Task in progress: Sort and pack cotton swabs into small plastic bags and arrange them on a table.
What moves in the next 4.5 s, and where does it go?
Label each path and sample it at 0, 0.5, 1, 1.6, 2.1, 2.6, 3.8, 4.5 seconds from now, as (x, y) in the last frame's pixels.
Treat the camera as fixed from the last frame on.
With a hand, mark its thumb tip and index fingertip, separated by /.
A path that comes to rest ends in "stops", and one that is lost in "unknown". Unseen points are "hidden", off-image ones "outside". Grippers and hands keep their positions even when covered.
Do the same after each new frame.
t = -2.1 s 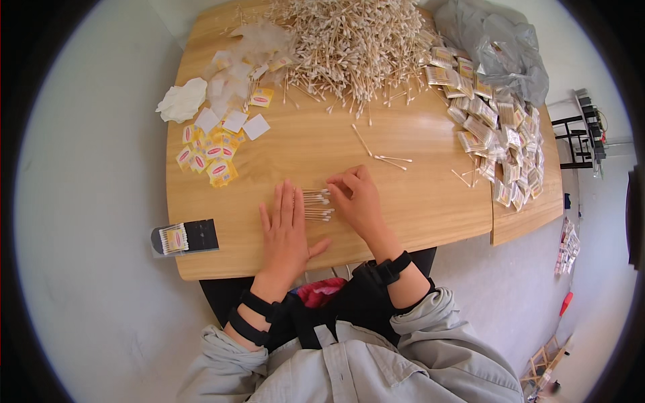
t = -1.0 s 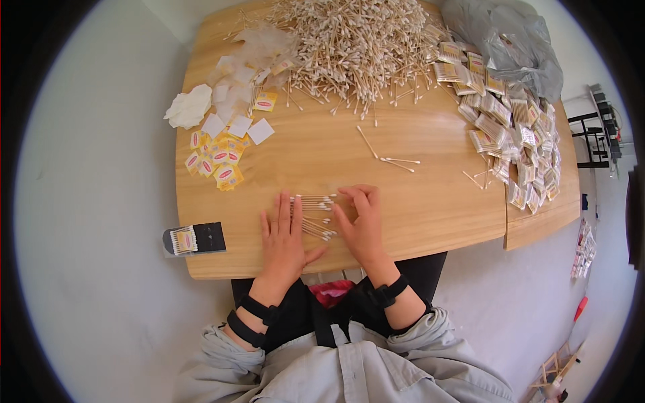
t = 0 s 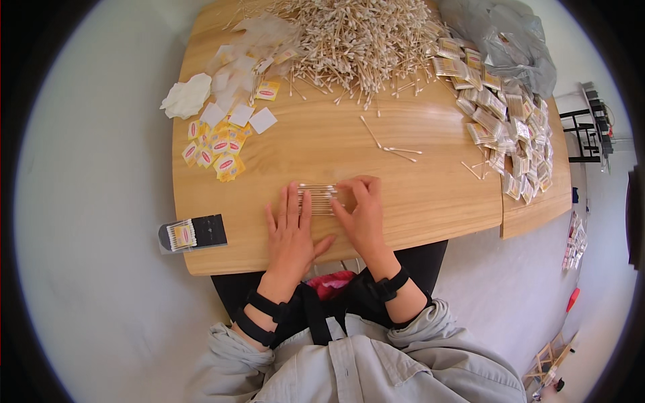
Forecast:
first bunch of cotton swabs: (317, 199) (319, 200) (318, 203) (314, 204) (314, 204) (315, 204) (272, 213) (229, 225)
right hand: (335, 201)/(340, 189) (336, 183)/(338, 164) (386, 173)/(390, 160) (331, 188)/(330, 172) (331, 178)/(335, 170) (326, 185)/(328, 179) (278, 199)/(281, 178) (241, 201)/(231, 179)

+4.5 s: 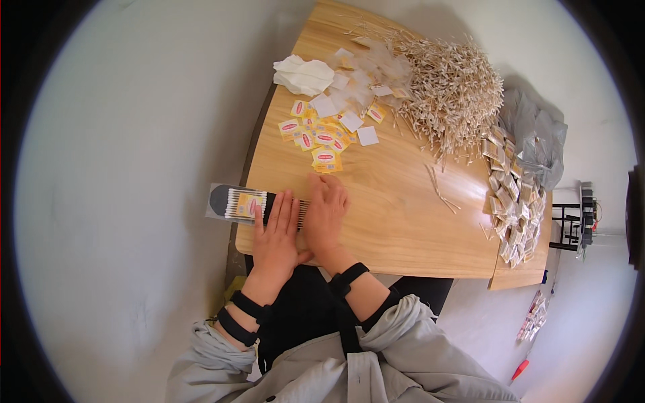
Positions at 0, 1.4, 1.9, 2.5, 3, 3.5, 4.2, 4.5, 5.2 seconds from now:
first bunch of cotton swabs: (301, 215) (307, 206) (297, 206) (316, 211) (311, 212) (294, 209) (288, 212) (284, 209) (281, 211)
left hand: (310, 250)/(295, 199) (227, 186)/(233, 192) (213, 189)/(218, 194) (331, 248)/(314, 197) (325, 249)/(305, 198) (310, 248)/(292, 199) (297, 248)/(282, 200) (229, 201)/(205, 180) (226, 185)/(232, 192)
right hand: (315, 196)/(316, 172) (253, 199)/(269, 177) (293, 205)/(305, 180) (330, 192)/(358, 168) (366, 194)/(390, 176) (305, 189)/(316, 164) (303, 189)/(306, 166) stops

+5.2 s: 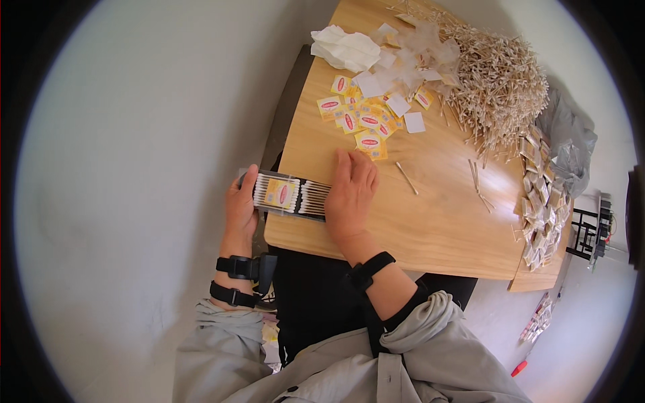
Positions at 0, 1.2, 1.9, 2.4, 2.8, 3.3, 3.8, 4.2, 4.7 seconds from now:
first bunch of cotton swabs: (314, 198) (290, 195) hidden hidden hidden hidden hidden hidden hidden
single cotton swab: (407, 178) (407, 178) (403, 175) (415, 215) (416, 217) (416, 218) (416, 217) hidden hidden
left hand: (251, 167)/(258, 173) (248, 166)/(254, 174) (221, 187)/(211, 182) (402, 243)/(408, 205) stops
right hand: (340, 174)/(341, 150) (306, 188)/(316, 163) (406, 185)/(422, 173) (467, 209)/(484, 201) (441, 210)/(446, 205) (446, 183)/(451, 182) (434, 182)/(437, 174) (472, 147)/(484, 150) (459, 188)/(461, 189)

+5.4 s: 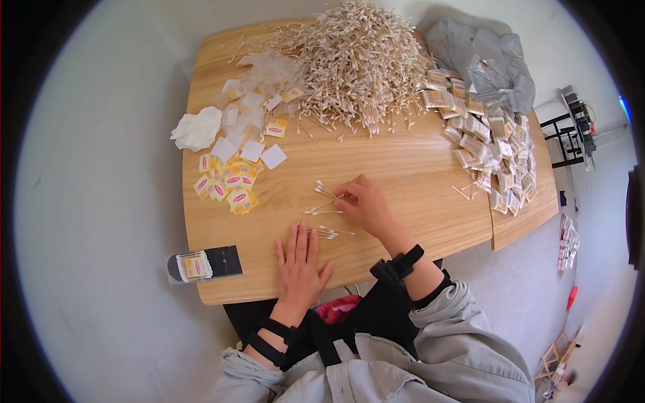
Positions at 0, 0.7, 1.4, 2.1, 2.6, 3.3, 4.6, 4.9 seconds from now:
second bunch of cotton swabs: (324, 228) (324, 222) (328, 221) (324, 233) (323, 233) (318, 230) (316, 242) (315, 240)
right hand: (339, 202)/(339, 195) (336, 216)/(337, 210) (341, 201)/(340, 198) (338, 224)/(339, 215) (329, 232)/(332, 228) (329, 231)/(332, 226) (346, 145)/(348, 138) (353, 170)/(353, 166)

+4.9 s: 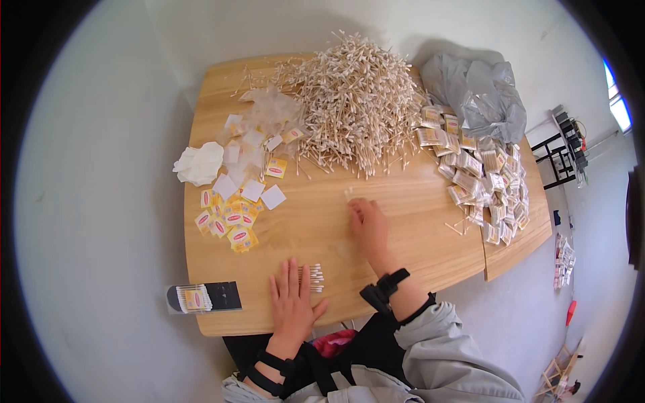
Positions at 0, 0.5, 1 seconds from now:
left hand: (325, 302)/(305, 267) (325, 301)/(305, 267) (313, 302)/(289, 257)
right hand: (350, 211)/(350, 206) (316, 242)/(317, 239) (324, 259)/(316, 244)

